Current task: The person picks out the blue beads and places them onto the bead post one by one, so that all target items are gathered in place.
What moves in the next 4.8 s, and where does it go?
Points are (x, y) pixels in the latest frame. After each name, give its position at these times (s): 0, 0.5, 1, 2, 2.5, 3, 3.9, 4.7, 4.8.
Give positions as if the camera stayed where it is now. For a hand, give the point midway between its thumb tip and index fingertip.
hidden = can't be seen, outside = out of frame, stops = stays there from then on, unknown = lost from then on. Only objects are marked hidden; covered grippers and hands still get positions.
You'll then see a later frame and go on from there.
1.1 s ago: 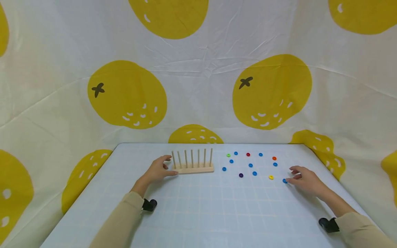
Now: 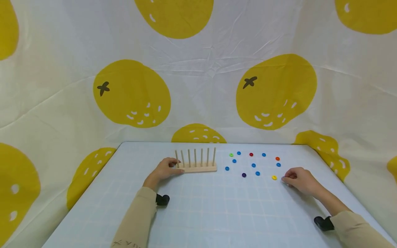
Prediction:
blue bead: (283, 180) (274, 170) (260, 164) (233, 161) (222, 161) (211, 160) (190, 157) (177, 151) (177, 150)
right hand: (285, 181) (274, 174) (260, 167) (232, 164) (221, 163) (209, 163) (187, 160) (176, 154) (175, 153)

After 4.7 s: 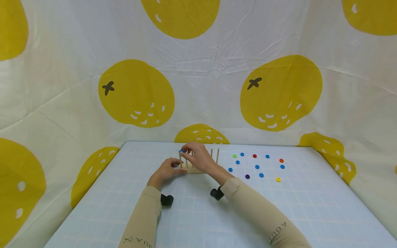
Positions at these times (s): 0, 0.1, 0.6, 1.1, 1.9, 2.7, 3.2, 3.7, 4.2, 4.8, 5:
blue bead: (181, 151) (180, 150) (180, 149) (179, 151) (179, 153) (181, 166) stops
right hand: (179, 154) (179, 153) (178, 151) (177, 153) (178, 156) (178, 155) (182, 150) (200, 149) (228, 153) (252, 156) (261, 157)

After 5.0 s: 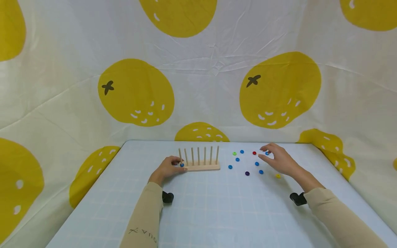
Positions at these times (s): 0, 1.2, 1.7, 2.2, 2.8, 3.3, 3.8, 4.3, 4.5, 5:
blue bead: (282, 164) (282, 164) (282, 163) (282, 164) (277, 160) (268, 154) (255, 153) (245, 153) (240, 153) (231, 154)
right hand: (260, 155) (284, 162) (285, 166) (285, 167) (277, 162) (268, 157) (255, 156) (244, 156) (240, 156) (229, 157)

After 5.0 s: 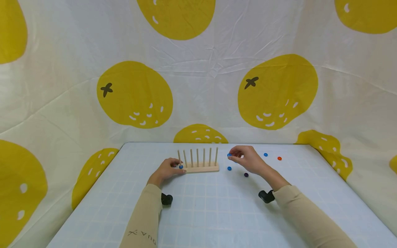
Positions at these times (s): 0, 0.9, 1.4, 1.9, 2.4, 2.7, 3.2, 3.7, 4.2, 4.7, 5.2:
blue bead: (230, 155) (209, 154) (198, 154) (186, 152) (180, 148) (179, 149) (178, 152) (179, 153) (179, 153) (181, 165) (181, 165)
right hand: (228, 158) (207, 158) (196, 158) (185, 155) (179, 151) (177, 152) (176, 154) (177, 155) (177, 155) (178, 154) (186, 153)

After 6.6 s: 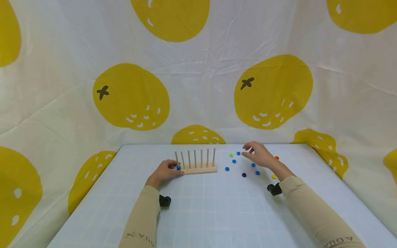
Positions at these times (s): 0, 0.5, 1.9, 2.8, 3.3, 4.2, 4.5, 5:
blue bead: hidden hidden (261, 156) (259, 156) (252, 153) (238, 152) (233, 153) (218, 154)
right hand: (243, 152) (256, 152) (263, 158) (260, 157) (253, 154) (239, 155) (232, 155) (217, 157)

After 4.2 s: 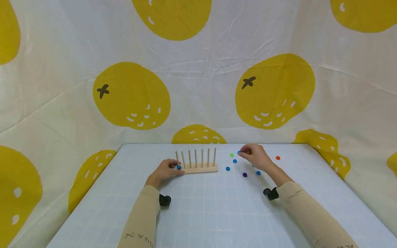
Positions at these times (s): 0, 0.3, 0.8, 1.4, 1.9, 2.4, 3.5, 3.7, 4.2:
blue bead: (239, 152) (234, 153) (219, 154) (205, 153) (196, 153) (186, 152) (176, 151) stops
right hand: (240, 155) (233, 155) (218, 157) (204, 156) (194, 157) (183, 156) (174, 153) stops

